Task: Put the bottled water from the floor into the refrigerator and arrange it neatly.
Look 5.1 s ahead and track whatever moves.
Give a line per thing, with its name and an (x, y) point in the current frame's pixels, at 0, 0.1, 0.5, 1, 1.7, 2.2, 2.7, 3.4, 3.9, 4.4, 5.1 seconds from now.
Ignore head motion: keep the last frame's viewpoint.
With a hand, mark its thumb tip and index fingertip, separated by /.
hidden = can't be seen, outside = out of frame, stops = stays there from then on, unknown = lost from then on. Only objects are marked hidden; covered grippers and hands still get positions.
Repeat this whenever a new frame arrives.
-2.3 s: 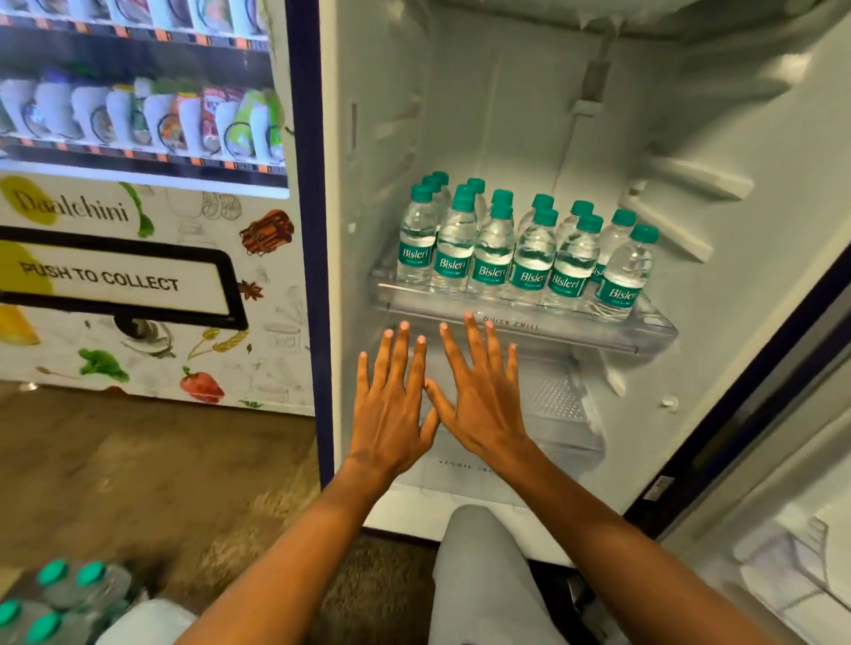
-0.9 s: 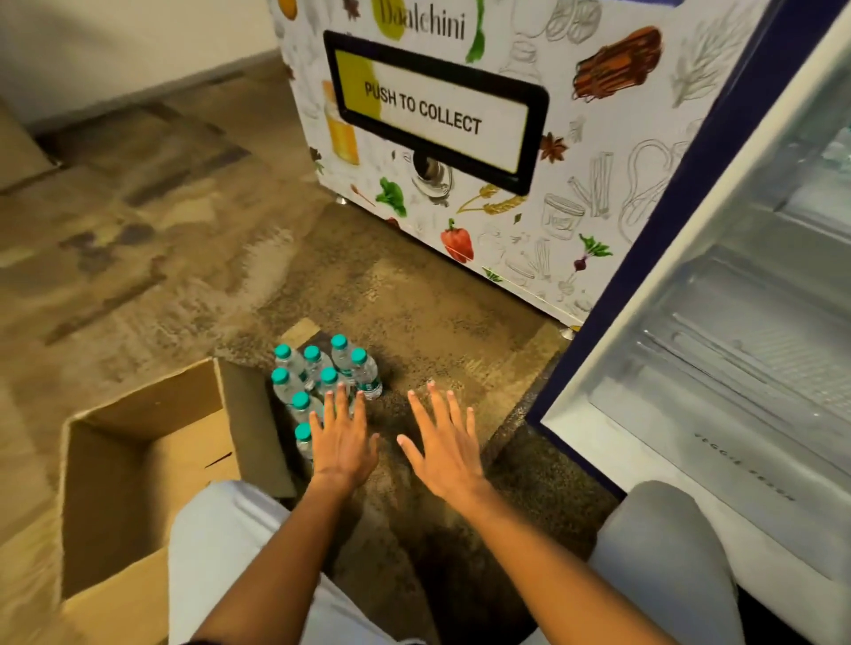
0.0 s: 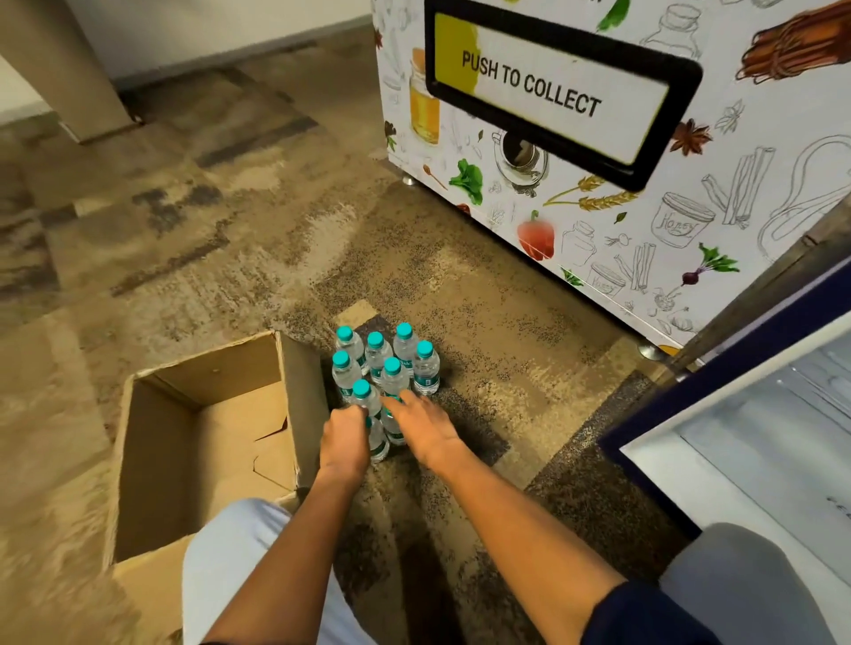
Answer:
small water bottle with teal cap: (375, 444) (375, 443) (377, 445) (439, 435) (716, 430) outside hidden hidden hidden outside outside
small water bottle with teal cap: (392, 426) (392, 428) (422, 451) (506, 432) (765, 456) outside hidden hidden hidden outside outside
left hand: (358, 426)/(359, 424) (356, 424)/(357, 422) (362, 425)/(362, 423) (435, 414)/(434, 398) (708, 397)/(731, 365) outside unknown
right hand: (417, 422)/(388, 394) (414, 424)/(393, 401) (438, 445)/(423, 424) (511, 421)/(505, 398) (765, 429)/(770, 391) outside unknown

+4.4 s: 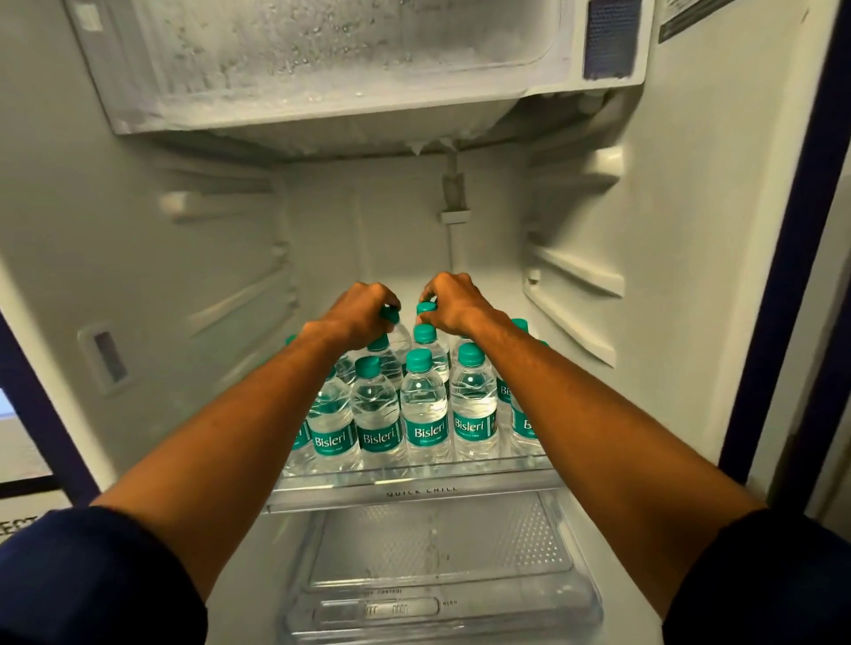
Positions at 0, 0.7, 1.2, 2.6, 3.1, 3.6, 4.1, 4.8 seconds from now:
left hand: (387, 323)/(396, 304) (400, 320)/(398, 306) (384, 323)/(357, 276) outside outside outside outside outside
right hand: (418, 317)/(425, 301) (423, 318)/(433, 303) (393, 304)/(409, 259) outside/(314, 635) outside outside outside outside

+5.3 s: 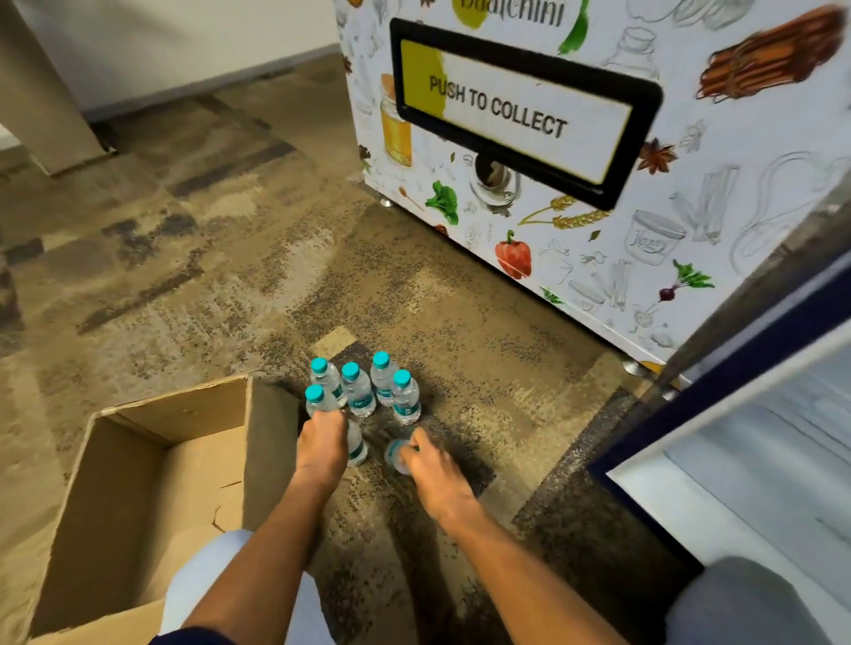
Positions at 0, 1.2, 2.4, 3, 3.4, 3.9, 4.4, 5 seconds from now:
small water bottle with teal cap: (352, 443) (696, 511) hidden hidden hidden hidden hidden hidden
small water bottle with teal cap: (399, 455) (719, 504) hidden hidden hidden hidden hidden hidden
left hand: (336, 431)/(337, 431) (638, 440)/(663, 418) unknown
right hand: (407, 459)/(405, 457) (738, 495)/(716, 452) unknown

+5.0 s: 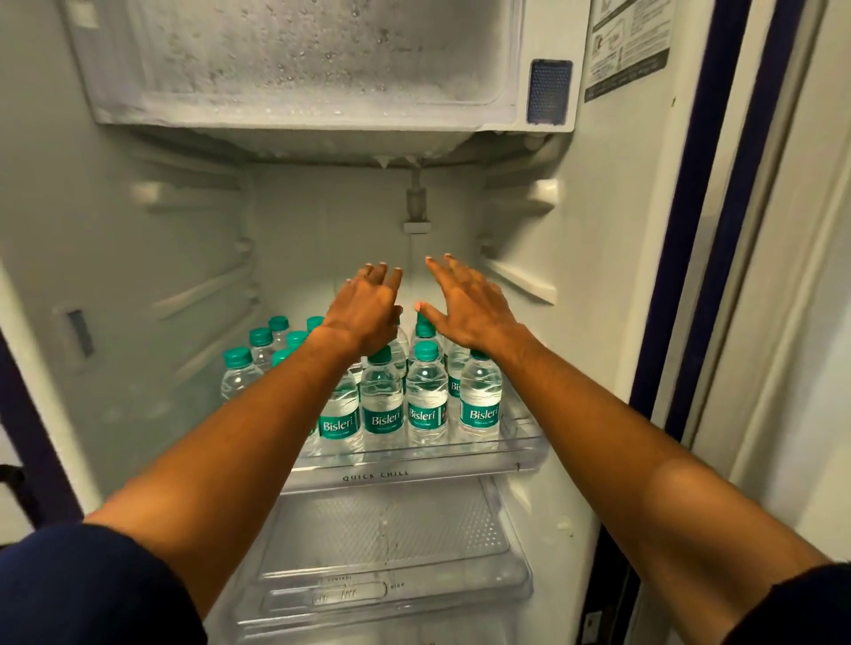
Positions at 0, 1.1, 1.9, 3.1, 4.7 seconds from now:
left hand: (400, 308)/(397, 264) (300, 566)/(264, 487) outside outside outside
right hand: (417, 303)/(432, 256) (296, 557)/(316, 478) outside outside outside

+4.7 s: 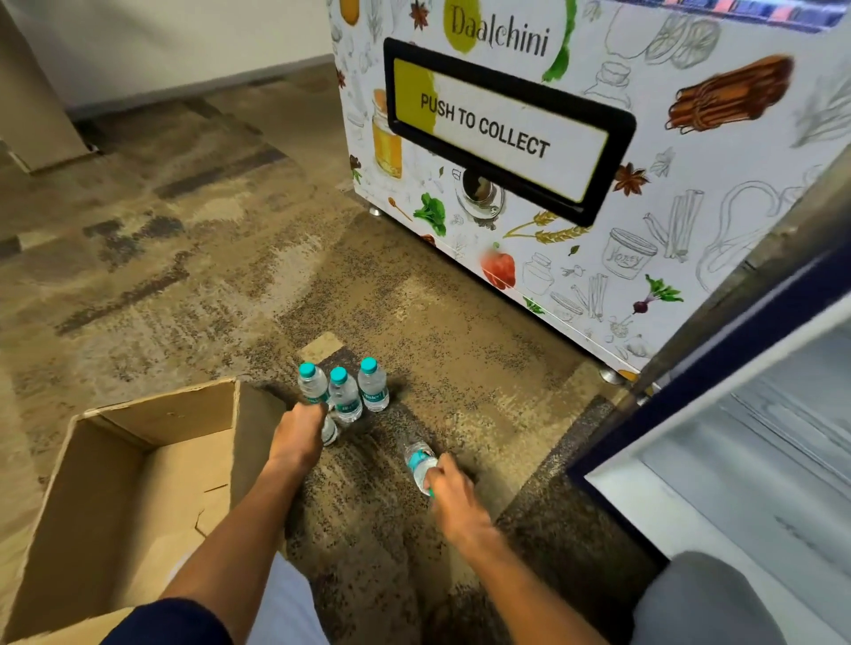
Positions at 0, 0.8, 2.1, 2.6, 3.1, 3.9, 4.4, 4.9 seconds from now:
small water bottle with teal cap: (324, 426) (517, 472) hidden outside outside outside outside hidden
small water bottle with teal cap: (423, 468) (595, 529) hidden hidden outside outside outside outside
left hand: (310, 428)/(319, 425) (518, 450)/(544, 412) unknown
right hand: (434, 493)/(427, 478) (600, 525)/(584, 494) unknown

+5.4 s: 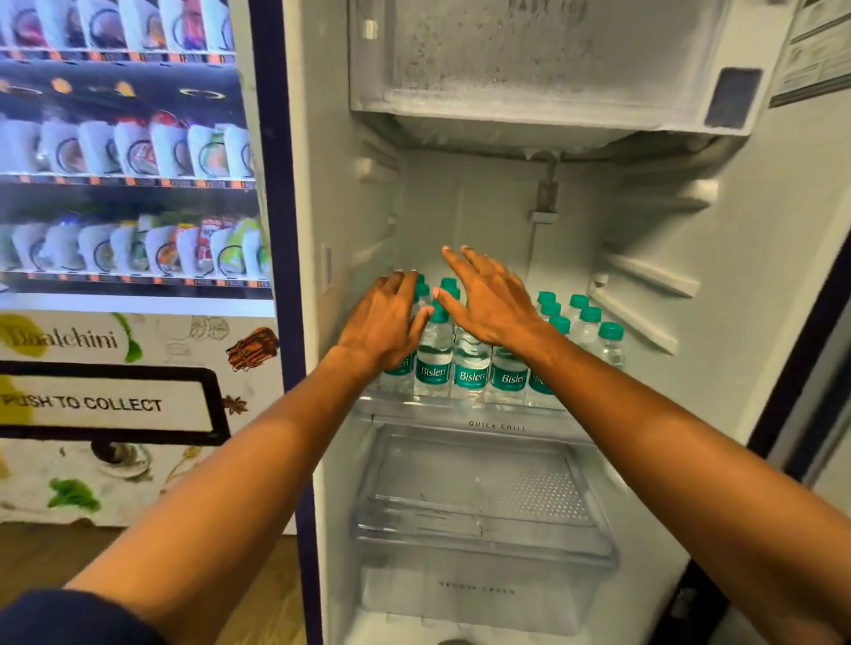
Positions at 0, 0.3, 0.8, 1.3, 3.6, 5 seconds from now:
small water bottle with teal cap: hidden hidden outside outside outside (248, 610)
small water bottle with teal cap: hidden hidden outside outside outside (298, 592)
left hand: (431, 306)/(413, 270) (423, 372)/(399, 318) (402, 555)/(380, 488) outside/(197, 641) outside (255, 578)/(280, 540)
right hand: (436, 290)/(448, 246) (421, 346)/(437, 296) (396, 524)/(407, 464) outside/(280, 625) outside (297, 566)/(296, 534)

